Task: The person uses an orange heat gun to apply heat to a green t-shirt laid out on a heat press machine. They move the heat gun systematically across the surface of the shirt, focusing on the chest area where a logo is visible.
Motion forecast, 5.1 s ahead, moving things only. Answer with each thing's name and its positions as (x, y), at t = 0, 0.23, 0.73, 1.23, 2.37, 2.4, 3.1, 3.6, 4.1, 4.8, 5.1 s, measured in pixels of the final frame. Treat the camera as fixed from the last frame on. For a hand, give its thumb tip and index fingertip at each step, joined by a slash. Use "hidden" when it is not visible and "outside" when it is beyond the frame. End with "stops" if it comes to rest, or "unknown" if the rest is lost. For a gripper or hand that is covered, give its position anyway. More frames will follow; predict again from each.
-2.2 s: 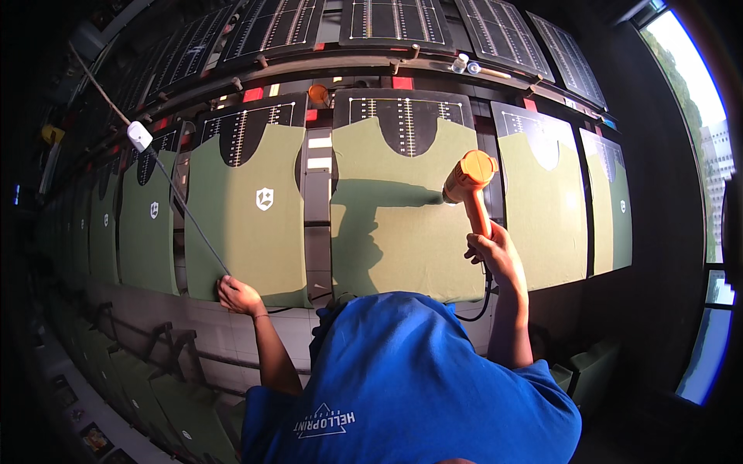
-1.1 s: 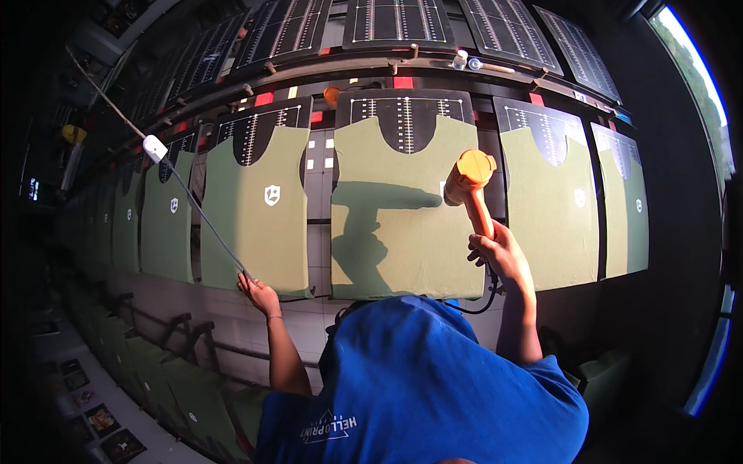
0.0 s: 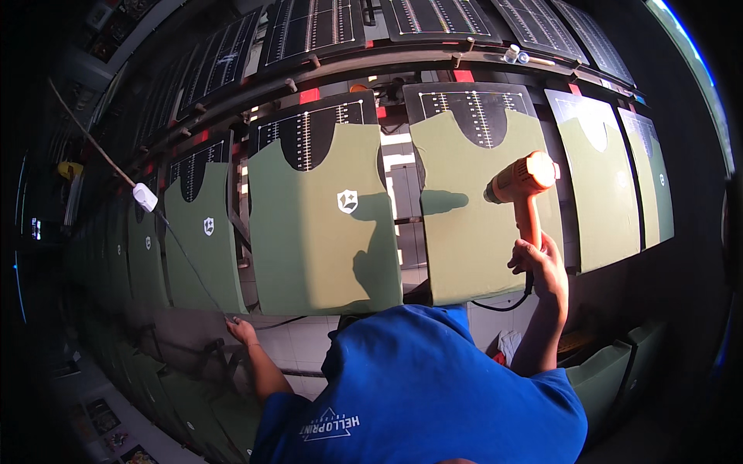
orange heat gun: (522, 183) (378, 201) (330, 173) (334, 174) (344, 174) (345, 174) (338, 184) (345, 182) (345, 189) (341, 192) (339, 189)
power cord with white plug socket: (145, 197) (144, 194) (164, 175) (172, 183) (164, 185) (164, 185) (165, 184) (155, 183) stops
left hand: (234, 317)/(225, 317) (210, 309)/(206, 310) (207, 302)/(205, 304) stops
right hand: (517, 240)/(517, 239) (388, 264)/(392, 252) (334, 228)/(343, 231) (336, 231)/(347, 228) (348, 231)/(356, 229) (348, 231)/(356, 229) (342, 242)/(352, 238) (346, 242)/(357, 237) (347, 249)/(358, 241) (344, 253)/(355, 242) (341, 251)/(352, 241)

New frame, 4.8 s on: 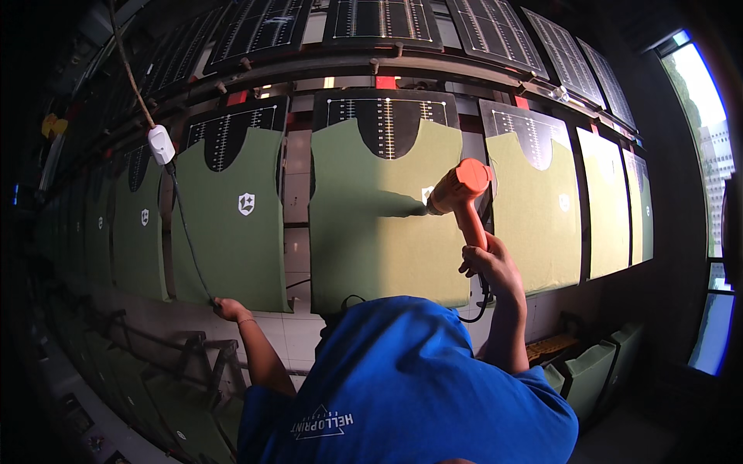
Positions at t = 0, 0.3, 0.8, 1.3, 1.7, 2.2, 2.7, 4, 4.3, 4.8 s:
orange heat gun: (461, 189) (461, 186) (451, 181) (450, 170) (447, 164) (452, 189) (374, 206) (214, 181) (216, 181) (220, 181)
power cord with white plug socket: (161, 145) (164, 149) (164, 148) (170, 148) (182, 147) (186, 139) (185, 165) (161, 184) (153, 190) (166, 181)
left hand: (212, 297)/(216, 301) (213, 297)/(217, 301) (213, 296)/(216, 301) (214, 297)/(218, 301) (216, 296)/(218, 297) (217, 290)/(220, 292) (190, 299)/(189, 300) (149, 288)/(143, 291) stops
right hand: (465, 249)/(462, 238) (463, 246)/(461, 237) (456, 243)/(453, 230) (453, 232)/(451, 225) (450, 224)/(449, 217) (452, 246)/(451, 242) (362, 270)/(369, 258) (213, 236)/(225, 232) unknown

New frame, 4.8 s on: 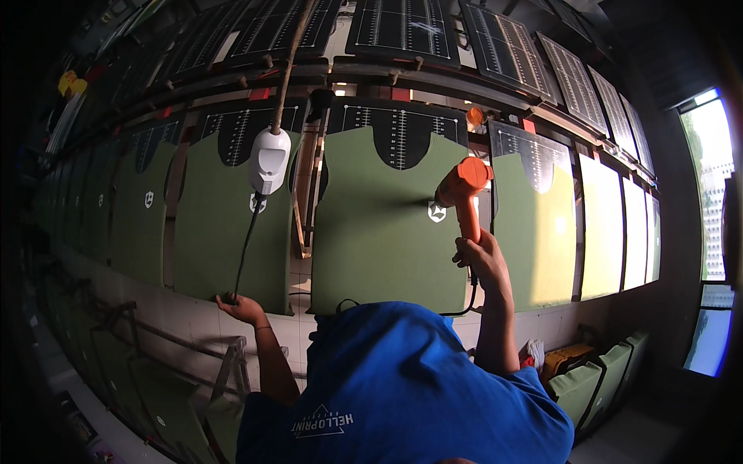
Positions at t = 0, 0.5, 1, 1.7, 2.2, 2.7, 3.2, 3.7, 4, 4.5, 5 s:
orange heat gun: (464, 186) (470, 187) (472, 188) (462, 196) (470, 194) (474, 198) (466, 204) (462, 201) (456, 198) (454, 192) (464, 183)
power cord with white plug socket: (269, 161) (266, 151) (271, 151) (270, 152) (267, 150) (265, 150) (263, 151) (260, 148) (272, 149) (267, 147) (231, 157)
right hand: (460, 240)/(459, 237) (465, 240)/(463, 236) (466, 241)/(465, 240) (460, 254)/(460, 247) (465, 250)/(465, 244) (469, 254)/(468, 250) (464, 261)/(463, 256) (461, 259)/(461, 253) (459, 257)/(459, 249) (460, 251)/(457, 242) (467, 241)/(462, 236)

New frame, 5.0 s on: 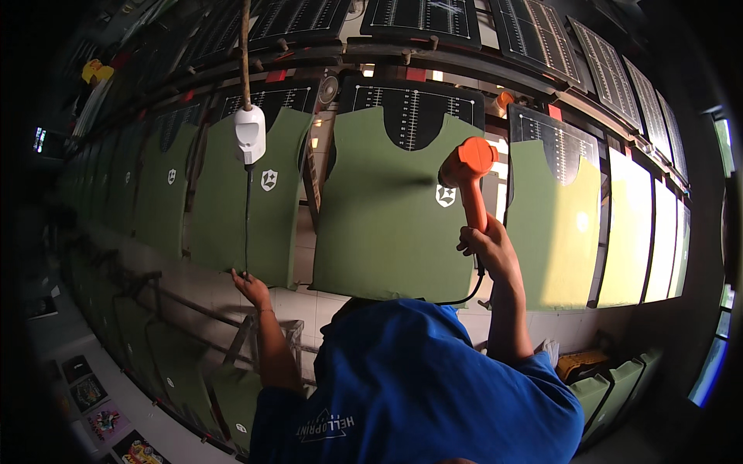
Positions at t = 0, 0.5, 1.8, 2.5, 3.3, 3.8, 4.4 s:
orange heat gun: (468, 167) (482, 179) (238, 163) (244, 158) stops
power cord with white plug socket: (250, 136) (232, 197) (181, 112) (184, 122) stops
left hand: (243, 274)/(230, 270) (233, 296)/(219, 289) (157, 234)/(151, 242) stops
right hand: (466, 229)/(464, 223) (476, 238)/(475, 233) (231, 208)/(240, 208) (234, 208)/(246, 205) (237, 207)/(249, 204) (236, 207)/(247, 203) (235, 210)/(245, 211)

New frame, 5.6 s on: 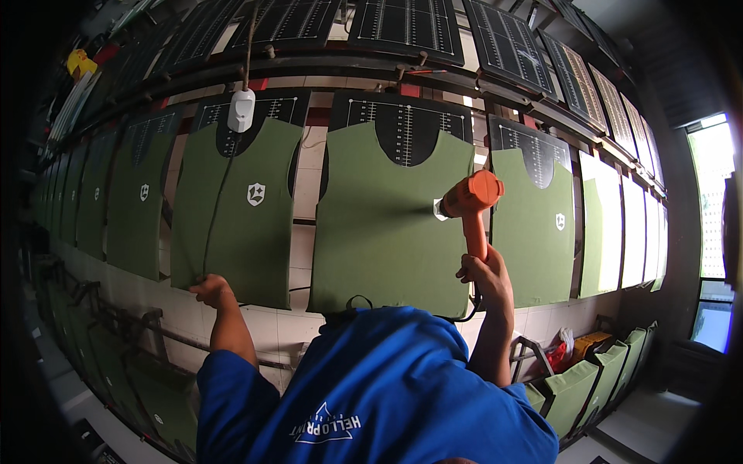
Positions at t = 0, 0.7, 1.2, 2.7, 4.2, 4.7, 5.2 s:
orange heat gun: (472, 198) (481, 200) (482, 206) (468, 193) (433, 216) (199, 203) (227, 169)
power cord with white plug socket: (241, 111) (253, 121) (244, 114) (253, 121) (223, 146) (109, 164) (123, 175)
left hand: (199, 278)/(194, 288) (198, 278)/(194, 289) (198, 278)/(193, 289) (198, 278)/(192, 289) (179, 287)/(171, 292) (125, 270)/(118, 269) (127, 261)/(123, 263)
right hand: (468, 256)/(465, 253) (472, 256)/(471, 253) (474, 265)/(471, 260) (464, 252)/(463, 245) (417, 277)/(417, 260) (203, 253)/(210, 245) (218, 224)/(232, 220)

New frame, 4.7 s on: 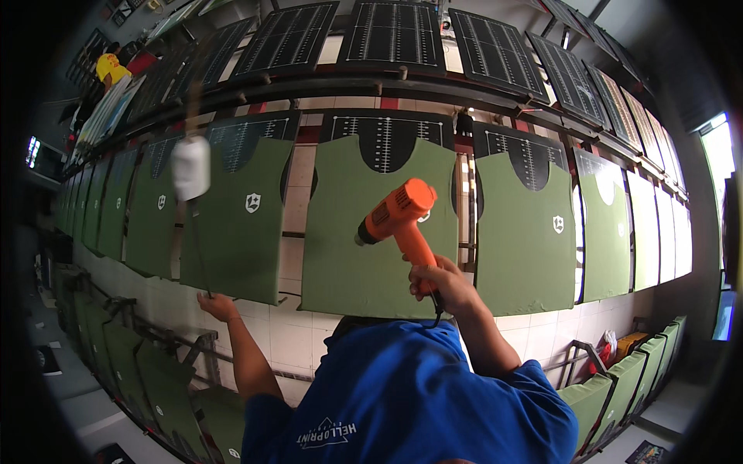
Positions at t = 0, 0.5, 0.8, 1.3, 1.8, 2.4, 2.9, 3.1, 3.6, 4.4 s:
orange heat gun: (401, 216) (433, 184) (432, 185) (428, 184) (434, 182) (442, 184) (440, 183) (439, 183) (442, 189) (442, 194)
power cord with white plug socket: (190, 168) (205, 185) (238, 203) (174, 176) (207, 142) (156, 167) (175, 160) (149, 158) (206, 145) (224, 109)
left hand: (208, 294)/(197, 292) (208, 282)/(200, 285) (201, 286)/(197, 291) (157, 265)/(165, 272) (178, 254)/(181, 259) (162, 258)/(166, 261) (171, 255)/(174, 259) (168, 254)/(169, 259) (180, 249)/(181, 253) (171, 193)/(174, 176)
right hand: (418, 267)/(409, 260) (429, 238)/(432, 234) (430, 238)/(433, 233) (424, 237)/(427, 235) (429, 235)/(434, 233) (436, 237)/(438, 234) (435, 236)/(437, 235) (433, 236)/(436, 235) (435, 240)/(438, 239) (435, 247)/(438, 243)

